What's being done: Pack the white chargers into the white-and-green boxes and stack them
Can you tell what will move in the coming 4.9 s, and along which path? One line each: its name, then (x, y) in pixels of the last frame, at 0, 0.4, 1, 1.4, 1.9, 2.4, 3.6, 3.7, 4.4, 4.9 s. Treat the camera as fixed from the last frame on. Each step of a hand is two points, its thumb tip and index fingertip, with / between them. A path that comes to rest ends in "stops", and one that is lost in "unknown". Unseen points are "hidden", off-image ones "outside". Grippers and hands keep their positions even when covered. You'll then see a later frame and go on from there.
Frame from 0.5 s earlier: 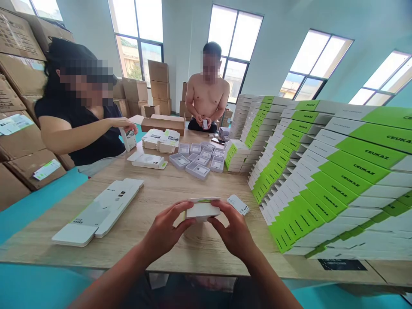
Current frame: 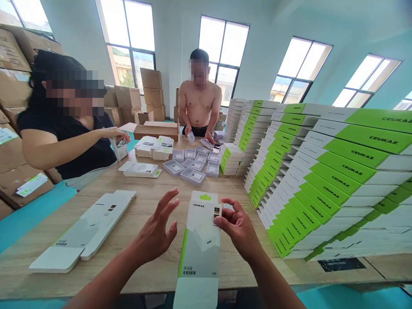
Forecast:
white-and-green charger box: (200, 245) (184, 193) (187, 199) (182, 196) (168, 187) (173, 194) (190, 220) (191, 242) (200, 264) (201, 265)
white instruction card: (233, 208) (233, 206) (208, 210) hidden hidden hidden hidden hidden hidden hidden
white charger in plastic tray: (192, 177) (192, 177) (192, 177) (192, 177) (184, 198) (177, 219) (188, 212) (189, 227) (200, 260) hidden
left hand: (179, 221)/(183, 205) (185, 197)/(180, 191) (181, 201)/(180, 192) (176, 197)/(175, 188) (165, 188)/(161, 181) (168, 197)/(167, 186) (186, 230)/(189, 214) (189, 250)/(187, 226) (177, 269)/(188, 263) (185, 269)/(186, 253)
right hand: (210, 219)/(214, 203) (233, 214)/(233, 208) (213, 202)/(217, 214) (198, 189)/(195, 199) (184, 229)/(177, 209) (189, 236)/(167, 211) (205, 233)/(218, 197) (212, 247)/(223, 213) (219, 271)/(212, 264) (209, 268)/(207, 257)

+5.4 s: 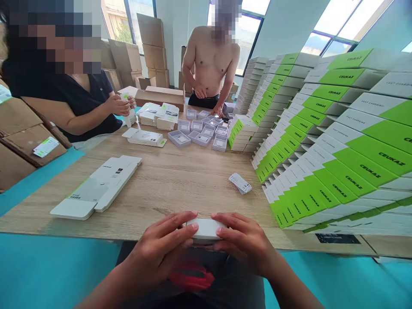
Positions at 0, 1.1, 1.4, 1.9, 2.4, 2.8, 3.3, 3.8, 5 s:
white-and-green charger box: (206, 231) (245, 113) (246, 116) stops
white-and-green charger box: (99, 185) (99, 185) (99, 185) (99, 183) (169, 197) (187, 188) (204, 201) (204, 193) (216, 200)
left hand: (184, 239)/(199, 228) (188, 191)/(200, 185) (190, 186)/(199, 186) (100, 174)/(88, 168) (166, 223)/(173, 175) (177, 205)/(187, 183) (197, 175)/(205, 186) (206, 184)/(216, 174) (206, 196)/(214, 195)
right hand: (218, 248)/(213, 237) (242, 116)/(250, 110) (198, 164)/(198, 157) (192, 191)/(189, 191) (192, 186)/(182, 195) (216, 178)/(197, 186) (221, 180)/(210, 190) (216, 190)/(209, 200) (217, 185)/(221, 204)

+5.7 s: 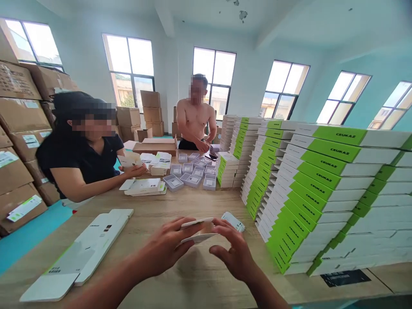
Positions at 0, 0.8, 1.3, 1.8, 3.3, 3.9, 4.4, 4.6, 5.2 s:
white-and-green charger box: (200, 230) (198, 229) (205, 236) (202, 242) (177, 212) (180, 211) (182, 210) (174, 203) (159, 196)
white instruction card: (234, 221) (234, 221) (234, 221) (234, 221) (230, 218) (230, 218) (189, 212) hidden hidden
white charger in plastic tray: (209, 183) (209, 183) (209, 183) (209, 183) (209, 183) (209, 183) (209, 183) (209, 183) (191, 214)
right hand: (216, 238)/(213, 225) (211, 236)/(205, 238) (212, 235)/(210, 246) (213, 245)/(213, 237) (229, 221)/(230, 218) (229, 212)/(232, 215) (193, 201)/(189, 212) (201, 191)/(202, 192) (186, 224)/(188, 207)

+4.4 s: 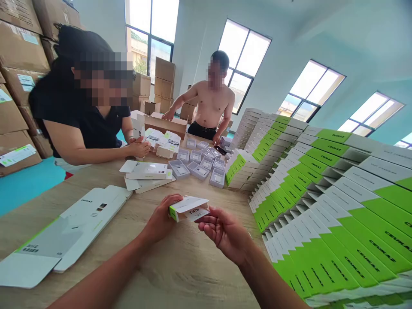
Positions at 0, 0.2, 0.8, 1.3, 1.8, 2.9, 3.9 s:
white-and-green charger box: (189, 208) (180, 196) (163, 185) (164, 188) (177, 208) outside outside
white charger in plastic tray: (218, 179) (218, 179) (194, 211) (190, 207) (207, 223) (199, 270) hidden
left hand: (182, 213)/(183, 200) (179, 204)/(179, 195) (170, 193)/(165, 185) (170, 198)/(166, 189) (171, 212)/(177, 198) outside/(187, 276) outside
right hand: (207, 204)/(198, 214) (211, 190)/(210, 190) (189, 222)/(192, 202) (187, 221)/(188, 204) (209, 257)/(198, 226) (218, 304)/(212, 283) outside

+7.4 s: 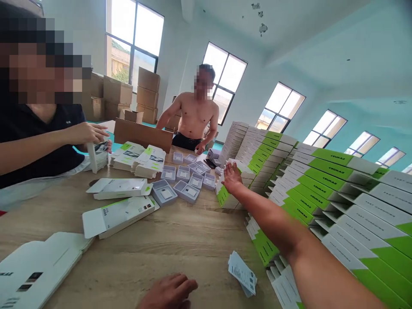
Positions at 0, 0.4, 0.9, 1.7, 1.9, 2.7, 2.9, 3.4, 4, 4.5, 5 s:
white-and-green charger box: (121, 215) (121, 215) (135, 219) (198, 246) (197, 229) (174, 274) (163, 262) (152, 239) (152, 269) outside outside
white instruction card: (243, 272) (243, 272) (243, 272) (237, 266) (240, 268) outside (195, 294) hidden hidden hidden hidden
white charger in plastic tray: (164, 192) (164, 192) (164, 192) (164, 192) (164, 192) (164, 192) (164, 192) (164, 192) (168, 271) (157, 304) outside
left hand: (174, 304)/(194, 293) (185, 285)/(181, 291) (140, 223)/(132, 213) (177, 256)/(206, 231) (186, 260)/(205, 222) outside/(180, 244) (154, 303)/(167, 243) (145, 281)/(160, 246) (149, 304)/(160, 237) outside/(148, 288) outside/(178, 291)
right hand: (216, 181)/(215, 173) (179, 307)/(173, 283) outside/(177, 290) (246, 286)/(245, 284) (246, 278)/(245, 282) outside (194, 290)/(200, 293) (176, 212)/(175, 217) outside/(145, 290) outside/(158, 287) outside

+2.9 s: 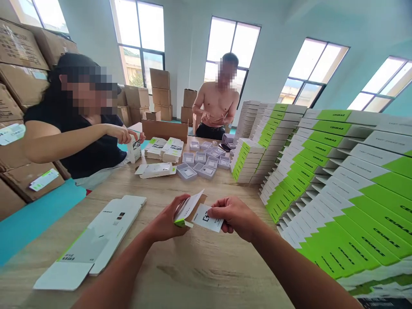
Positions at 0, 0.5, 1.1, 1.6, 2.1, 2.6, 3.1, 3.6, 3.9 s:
white-and-green charger box: (189, 209) (178, 195) (178, 207) (164, 230) (191, 240) (204, 254) (230, 295) (227, 306) outside
white charger in plastic tray: (187, 172) (187, 172) (193, 218) (189, 236) (217, 248) (196, 238) (222, 275) (221, 285) hidden
left hand: (185, 228)/(189, 197) (178, 216)/(185, 200) (181, 223)/(183, 190) (159, 258)/(178, 205) (176, 254)/(197, 217) (206, 283)/(215, 243) (205, 307)/(208, 270) outside/(213, 293) outside
right hand: (205, 213)/(210, 216) (194, 180)/(194, 185) (192, 257)/(179, 223) (200, 255)/(188, 224) (230, 278)/(225, 233) (230, 269)/(246, 212) (243, 298)/(241, 277) outside/(241, 296) outside

